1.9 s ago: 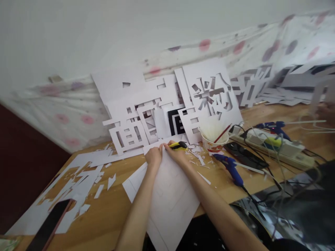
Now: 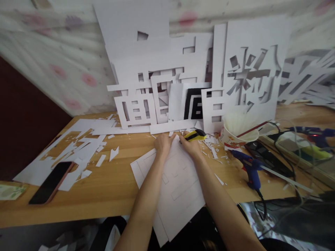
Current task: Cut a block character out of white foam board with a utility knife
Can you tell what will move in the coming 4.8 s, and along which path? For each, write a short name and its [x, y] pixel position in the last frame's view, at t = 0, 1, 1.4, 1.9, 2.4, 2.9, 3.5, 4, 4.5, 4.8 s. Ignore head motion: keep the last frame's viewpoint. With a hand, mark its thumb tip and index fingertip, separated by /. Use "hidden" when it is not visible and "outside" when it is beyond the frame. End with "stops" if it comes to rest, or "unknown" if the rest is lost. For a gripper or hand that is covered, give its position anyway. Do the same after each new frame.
yellow and black utility knife: [194, 135] [192, 133] [191, 133] [208, 140] [214, 137] [177, 150] [171, 159] [171, 159] [170, 163] [170, 165]
white foam board with pencil outline: [174, 184] [173, 187] [174, 187] [172, 186] [173, 176] [180, 185] [178, 181] [173, 178] stops
right hand: [180, 135]/[185, 139] [179, 136]/[184, 140] [178, 133]/[185, 142] [196, 130]/[191, 136] [203, 122]/[192, 125] [157, 145]/[160, 146] [153, 154]/[156, 155] [154, 154]/[156, 155] [154, 156]/[156, 157] [155, 157]/[156, 158]

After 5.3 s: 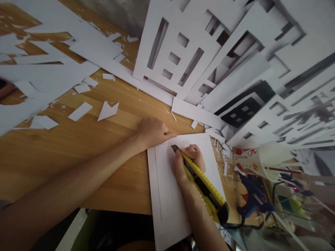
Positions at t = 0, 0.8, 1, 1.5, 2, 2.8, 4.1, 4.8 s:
yellow and black utility knife: [201, 181] [196, 172] [193, 173] [197, 173] [197, 176] [196, 173] [219, 185] outside
white foam board with pencil outline: [183, 185] [183, 185] [183, 185] [183, 184] [184, 184] [183, 185] [180, 191] [166, 183]
left hand: [177, 134]/[160, 139] [177, 135]/[161, 139] [177, 135]/[161, 139] [177, 134]/[162, 139] [177, 135]/[161, 138] [177, 134]/[161, 139] [177, 144]/[157, 140] [184, 149]/[171, 129]
right hand: [176, 152]/[178, 155] [172, 148]/[175, 151] [169, 148]/[172, 152] [171, 150]/[174, 153] [174, 152]/[178, 157] [172, 149]/[174, 151] [213, 155]/[212, 155] [321, 250]/[309, 244]

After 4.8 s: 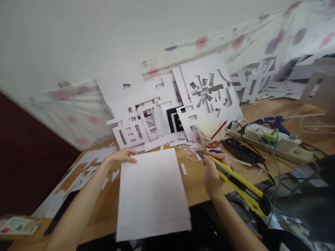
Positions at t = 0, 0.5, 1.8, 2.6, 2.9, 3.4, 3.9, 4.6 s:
yellow and black utility knife: [234, 181] [215, 175] [183, 173] stops
white foam board with pencil outline: [152, 190] [158, 200] [160, 204] [161, 205] stops
left hand: [139, 163]/[138, 160] [165, 165]/[168, 162] [170, 153]/[168, 158] [169, 153]/[168, 156] stops
right hand: [205, 155]/[207, 157] [191, 158]/[194, 159] [171, 167]/[171, 166] [169, 167]/[170, 167] [168, 167]/[169, 168] [168, 167]/[168, 168] [169, 168]/[171, 169] [169, 167]/[170, 167]

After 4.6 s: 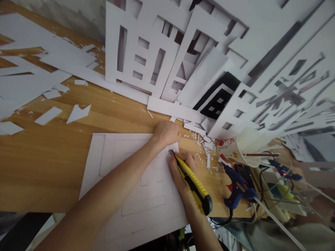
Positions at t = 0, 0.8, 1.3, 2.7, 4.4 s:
yellow and black utility knife: [192, 181] [199, 191] [190, 182] [191, 170] [196, 155]
white foam board with pencil outline: [136, 185] [136, 184] [134, 183] [151, 184] [152, 192]
left hand: [177, 131]/[173, 131] [176, 130]/[173, 130] [177, 130]/[170, 132] [203, 156]/[182, 159] [204, 161]/[194, 155]
right hand: [174, 157]/[175, 157] [177, 165]/[178, 169] [184, 156]/[182, 158] [202, 151]/[198, 145] [236, 174]/[247, 179]

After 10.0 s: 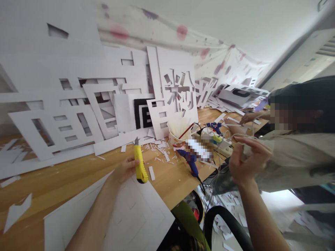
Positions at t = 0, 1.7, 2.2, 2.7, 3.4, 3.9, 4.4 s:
yellow and black utility knife: [140, 162] [147, 183] [164, 176] [183, 190] [153, 190] [151, 193] [149, 193]
white foam board with pencil outline: [118, 220] [122, 217] [121, 220] [119, 221] [115, 223] [116, 227] [117, 232]
left hand: [141, 161]/[142, 163] [136, 169]/[133, 163] [134, 168]/[132, 161] unknown
right hand: [237, 147]/[239, 141] [151, 193]/[150, 182] [164, 180]/[158, 172] [169, 184]/[171, 184] [146, 186]/[144, 177] [145, 188]/[139, 180] [144, 189]/[138, 181]

